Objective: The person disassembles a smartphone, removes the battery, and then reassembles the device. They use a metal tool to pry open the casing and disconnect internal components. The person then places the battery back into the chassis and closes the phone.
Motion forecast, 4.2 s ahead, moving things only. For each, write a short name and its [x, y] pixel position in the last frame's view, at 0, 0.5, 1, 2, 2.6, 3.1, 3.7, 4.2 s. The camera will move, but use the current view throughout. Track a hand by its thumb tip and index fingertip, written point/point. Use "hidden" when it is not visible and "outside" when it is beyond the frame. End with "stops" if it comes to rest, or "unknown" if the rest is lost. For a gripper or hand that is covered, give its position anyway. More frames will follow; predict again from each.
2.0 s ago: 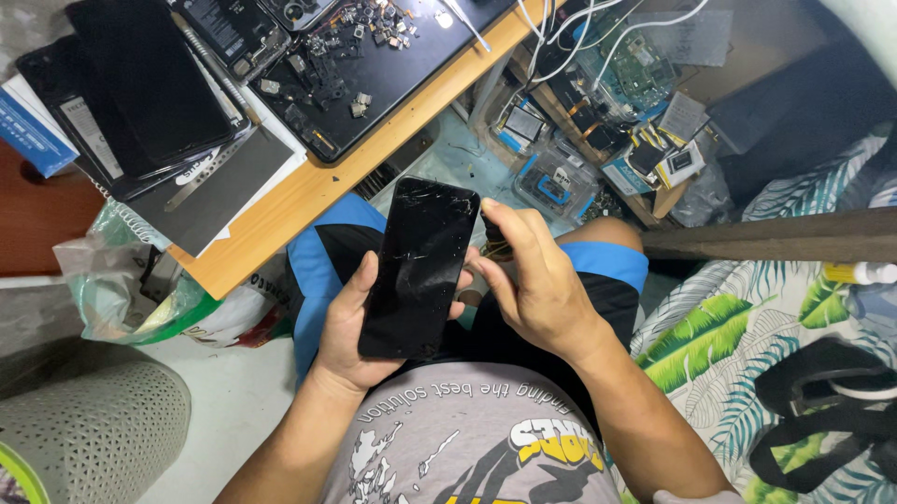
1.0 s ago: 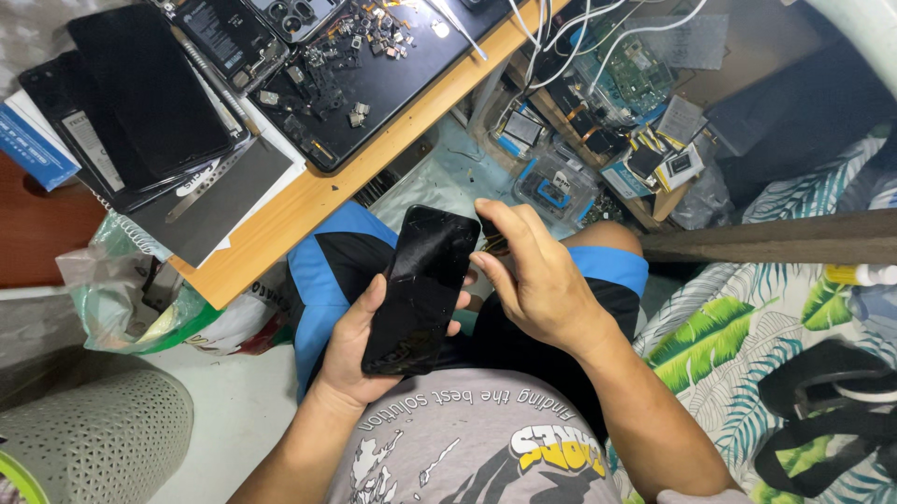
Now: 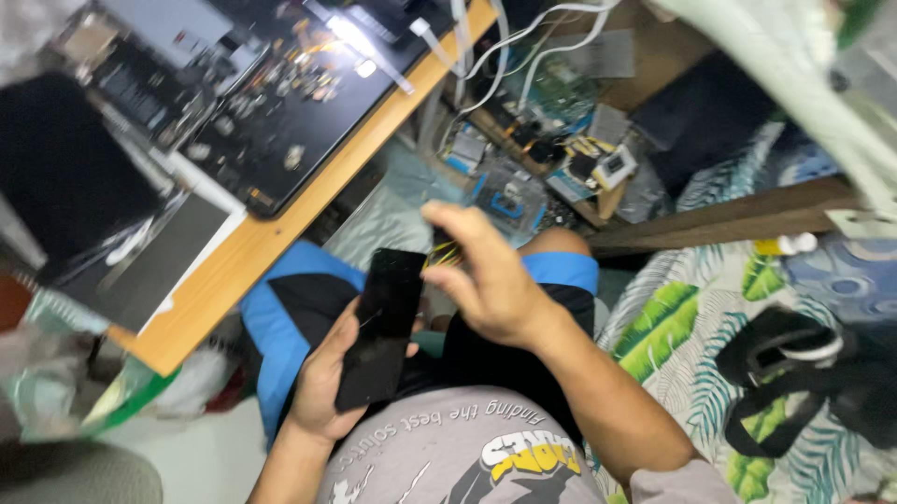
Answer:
black smartphone with cracked screen: [381, 329] [351, 317] [357, 322] [359, 329] [346, 319] [345, 316] [387, 333] [394, 333]
silver metal craft knife: [126, 143] [126, 143] [126, 143] [126, 143] [157, 146] [233, 176] [503, 243] [508, 260]
left hand: [348, 312]/[390, 286] [314, 303]/[376, 280] [317, 312]/[380, 288] [329, 315]/[375, 289] [313, 313]/[367, 283] [309, 314]/[366, 283] [349, 316]/[411, 302] [352, 315]/[415, 300]
right hand: [441, 261]/[444, 199] [804, 28]/outside [722, 122]/[759, 84] [203, 205]/[208, 194] [179, 156]/[198, 138] [275, 191]/[276, 200] [467, 248]/[473, 239] [468, 266]/[473, 255]

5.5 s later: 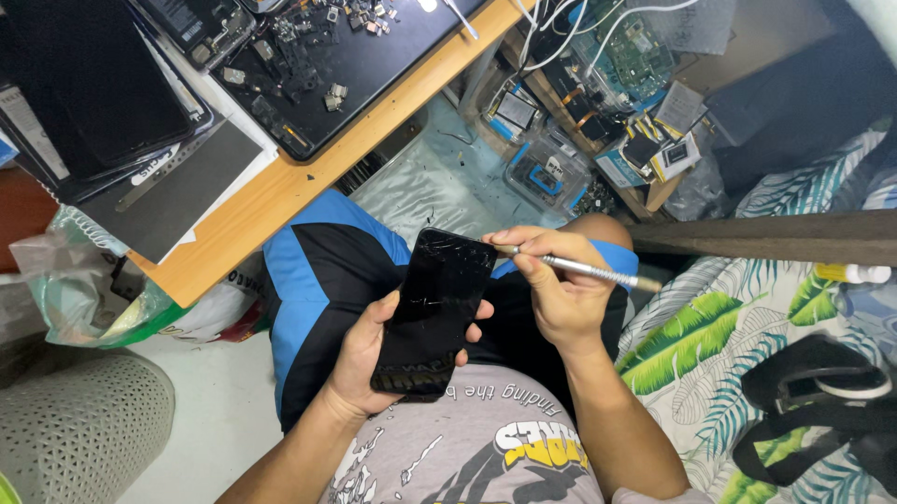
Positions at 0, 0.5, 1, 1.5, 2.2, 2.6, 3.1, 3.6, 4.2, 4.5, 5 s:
black smartphone with cracked screen: [433, 312] [437, 315] [438, 316] [440, 317] [438, 313] [437, 314] [470, 280] [426, 276] [418, 295] [418, 294] [415, 304]
silver metal craft knife: [576, 267] [575, 237] [583, 279] [583, 243] [581, 230] [572, 224] [608, 211] [540, 277] [502, 354] [533, 282] [523, 264]
left hand: [393, 285]/[468, 285] [390, 294]/[468, 281] [398, 289]/[475, 285] [396, 289]/[469, 280] [396, 295]/[462, 278] [393, 292]/[462, 277] [443, 261]/[460, 242] [456, 294]/[397, 221] [454, 295]/[388, 248] [447, 302]/[386, 248] [445, 311]/[400, 277]
right hand: [522, 258]/[529, 249] [535, 241]/[537, 230] [513, 264]/[531, 256] [517, 251]/[534, 235] [511, 244]/[528, 230] [508, 240]/[522, 225] [543, 218]/[560, 208] [479, 260]/[495, 250] [456, 288]/[471, 295] [475, 276]/[490, 264] [467, 278]/[480, 263]

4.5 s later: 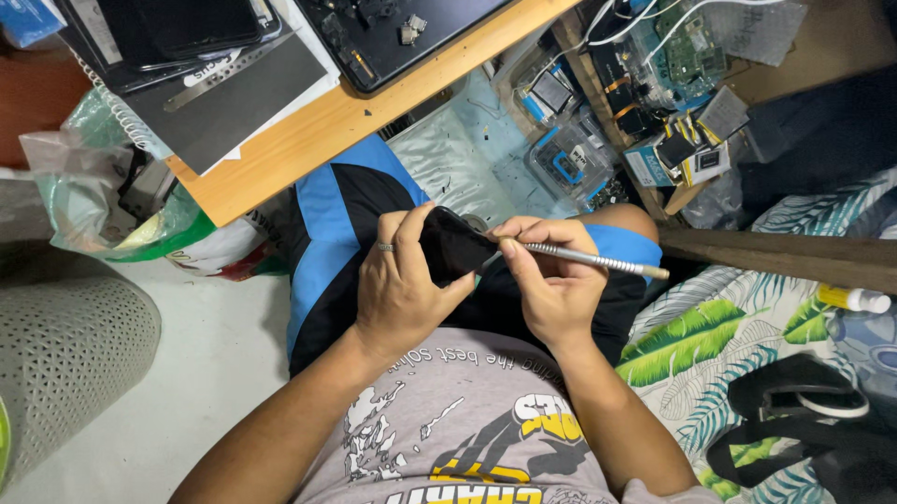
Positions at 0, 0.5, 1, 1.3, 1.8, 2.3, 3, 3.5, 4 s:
black smartphone with cracked screen: [448, 255] [445, 264] [435, 269] [430, 260] [438, 255] [438, 260] [439, 257] [442, 262] [448, 265]
silver metal craft knife: [577, 256] [573, 235] [559, 253] [566, 258] [549, 281] [535, 301] [553, 279] [539, 300] [550, 282]
left hand: [472, 269]/[427, 201] [470, 278]/[440, 232] [464, 278]/[419, 226] [465, 277]/[406, 215] [466, 278]/[417, 209] [467, 279]/[416, 209] [467, 280]/[418, 209] [469, 288]/[421, 214] [470, 290]/[423, 218]
right hand: [508, 246]/[528, 235] [501, 246]/[518, 233] [489, 251]/[505, 237] [499, 248]/[516, 237] [477, 249]/[497, 243] [474, 249]/[494, 250] [483, 254]/[501, 247] [475, 250]/[495, 252] [483, 251]/[501, 246]

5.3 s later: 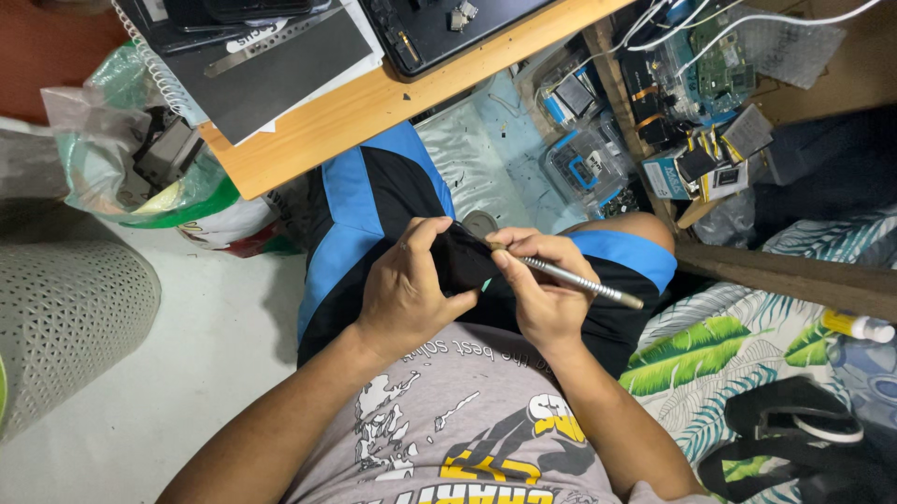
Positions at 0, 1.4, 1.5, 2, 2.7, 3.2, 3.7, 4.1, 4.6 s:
black smartphone with cracked screen: [460, 266] [458, 261] [458, 261] [453, 260] [458, 263] [470, 268] [467, 270] [467, 266] [447, 237]
silver metal craft knife: [565, 276] [559, 285] [554, 286] [529, 311] [550, 285] [571, 265] [571, 275] [566, 282] [576, 262]
left hand: [477, 287]/[441, 220] [473, 286]/[443, 215] [473, 286]/[443, 215] [478, 285]/[441, 216] [476, 285]/[441, 215] [480, 286]/[453, 227] [481, 289]/[452, 228] [481, 286]/[449, 220] [474, 259]/[425, 187]
right hand: [500, 256]/[518, 247] [492, 253]/[511, 249] [488, 252]/[507, 248] [477, 249]/[496, 252] [489, 249]/[508, 249] [511, 255]/[530, 246] [506, 261]/[525, 255] [504, 254]/[520, 250] [517, 243]/[533, 236]

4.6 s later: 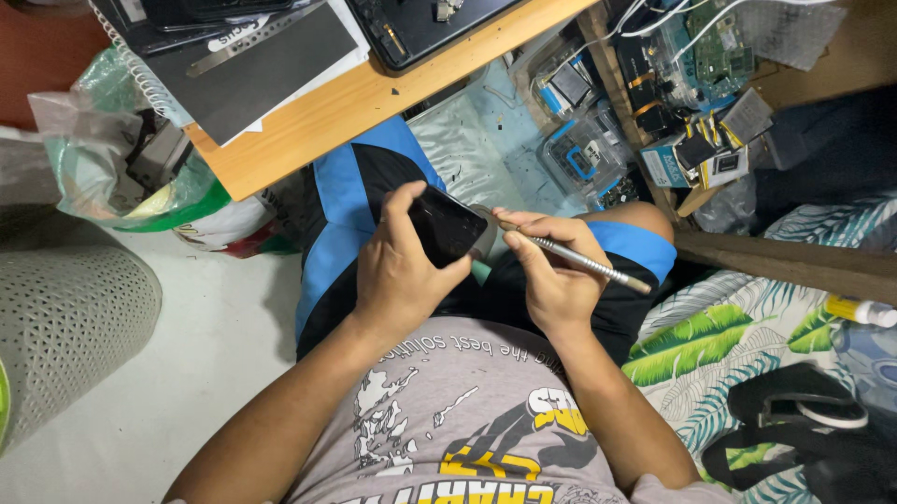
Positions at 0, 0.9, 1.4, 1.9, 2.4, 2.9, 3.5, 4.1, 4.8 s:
black smartphone with cracked screen: [442, 235] [447, 239] [444, 239] [444, 242] [445, 242] [476, 248] [465, 288] [452, 211] [464, 219]
silver metal craft knife: [572, 256] [562, 279] [571, 232] [571, 243] [576, 229] [613, 167] [607, 220] [574, 298] [565, 321]
left hand: [470, 256]/[417, 185] [470, 253]/[424, 183] [472, 250]/[422, 189] [476, 253]/[416, 192] [477, 247]/[418, 195] [519, 275]/[467, 194] [507, 283]/[454, 215] [464, 155]/[410, 123] [440, 149]/[420, 136]
right hand: [512, 239]/[528, 231] [503, 237]/[517, 235] [511, 227]/[526, 219] [505, 229]/[521, 223] [511, 224]/[527, 218] [536, 194]/[553, 184] [536, 228]/[557, 216] [516, 257]/[535, 253] [522, 253]/[544, 257]

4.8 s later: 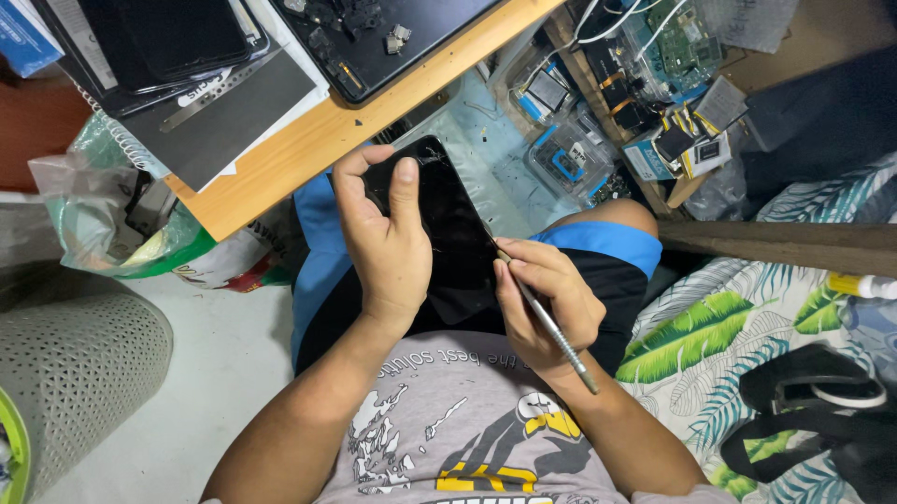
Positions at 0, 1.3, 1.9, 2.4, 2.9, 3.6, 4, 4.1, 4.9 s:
black smartphone with cracked screen: [440, 231] [442, 235] [434, 228] [433, 221] [465, 289] [459, 287] [468, 294] [469, 295] [471, 302]
silver metal craft knife: [547, 322] [558, 314] [569, 296] [562, 258] [597, 232] [591, 275] [600, 268] [601, 268] [598, 280]
left hand: [408, 166]/[388, 156] [383, 173]/[390, 165] [399, 164]/[374, 154] [385, 195]/[369, 181] [362, 197]/[413, 215] [440, 228]/[498, 225] [444, 244]/[504, 244] [444, 244]/[506, 249] [448, 245]/[514, 269]
right hand: [499, 258]/[519, 261] [503, 262]/[522, 262] [513, 263]/[529, 260] [506, 257]/[518, 244] [541, 262]/[547, 245] [524, 247]/[544, 242] [532, 247]/[546, 239] [532, 248]/[545, 240] [532, 252]/[545, 247]

